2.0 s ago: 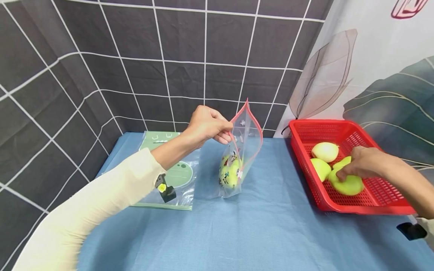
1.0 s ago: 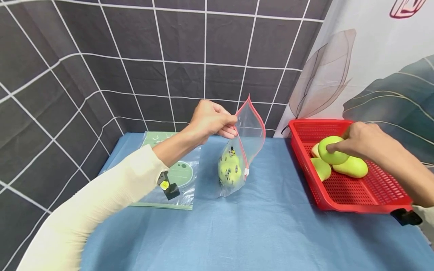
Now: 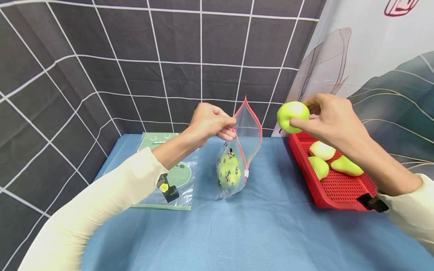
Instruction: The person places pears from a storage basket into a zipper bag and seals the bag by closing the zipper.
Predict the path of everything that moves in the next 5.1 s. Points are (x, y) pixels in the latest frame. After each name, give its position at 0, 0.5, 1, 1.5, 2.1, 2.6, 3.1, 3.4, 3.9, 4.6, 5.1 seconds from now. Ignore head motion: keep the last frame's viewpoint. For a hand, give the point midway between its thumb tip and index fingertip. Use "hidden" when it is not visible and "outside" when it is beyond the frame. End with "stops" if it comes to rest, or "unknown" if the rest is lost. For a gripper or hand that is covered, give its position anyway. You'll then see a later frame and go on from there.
green pear: (293, 117) (277, 109) (263, 111) (252, 119) (248, 129) (246, 133) (239, 158) (239, 158) (239, 158) (237, 158) (236, 155)
left hand: (238, 122) (237, 122) (239, 123) (237, 123) (236, 122) (235, 123) (235, 123) (234, 122) (230, 119) (226, 120) (221, 120)
right hand: (301, 114) (286, 107) (272, 110) (260, 119) (253, 132) (250, 136) (252, 125) (260, 125) (263, 150) (236, 180) (239, 171)

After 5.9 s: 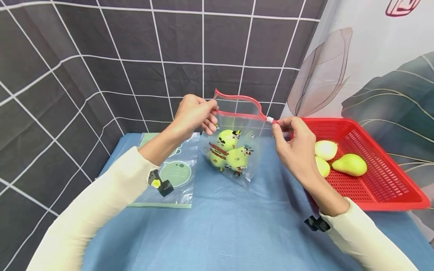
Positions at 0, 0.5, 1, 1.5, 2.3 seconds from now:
red-zipper Mickey bag: (236, 138) (236, 139) (241, 137) (228, 144) hidden
green pear: (228, 140) (226, 143) (229, 141) (215, 146) hidden
right hand: (280, 125) (283, 111) (288, 105) (272, 114) unknown

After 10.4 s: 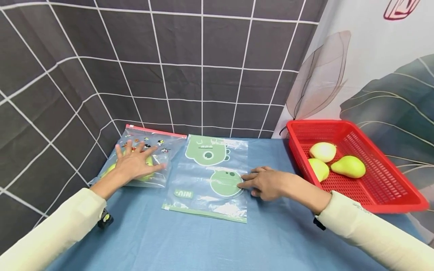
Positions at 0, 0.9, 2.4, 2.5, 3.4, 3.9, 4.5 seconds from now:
green-zipper cartoon bag: (210, 176) (211, 176) (211, 175) (211, 175) (212, 168) (218, 164) (221, 158)
green pear: (319, 169) (319, 169) hidden hidden (323, 171) (323, 158) (327, 138)
left hand: (162, 155) (194, 186) (198, 215) (197, 214) (208, 195) (211, 174) (215, 154)
right hand: (247, 191) (304, 151) unknown

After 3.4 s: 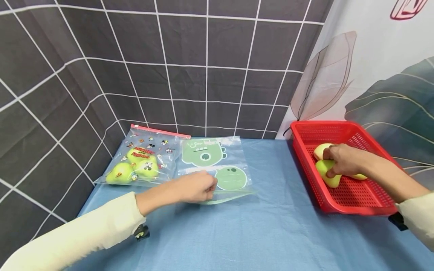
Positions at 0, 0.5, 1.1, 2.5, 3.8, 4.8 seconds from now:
green-zipper cartoon bag: (216, 169) (222, 164) (225, 158) (225, 157) (234, 152) (238, 144)
green pear: (328, 172) (328, 159) (332, 139) (277, 111) (229, 161) (229, 161)
left hand: (211, 196) (215, 175) (219, 154) (238, 140) (240, 125) (237, 110)
right hand: (331, 171) (334, 158) (339, 139) (284, 114) (271, 126) (322, 123)

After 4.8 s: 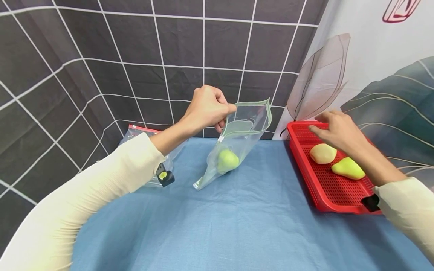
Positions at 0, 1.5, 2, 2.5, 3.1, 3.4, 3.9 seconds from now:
green-zipper cartoon bag: (234, 144) (227, 143) (226, 144) (223, 144) (226, 141) (228, 143) (226, 145)
green pear: (349, 169) hidden hidden (343, 158) (309, 110) (291, 98) (254, 88)
left hand: (233, 110) (227, 119) (226, 121) (221, 114) (227, 108) (229, 111) (231, 112)

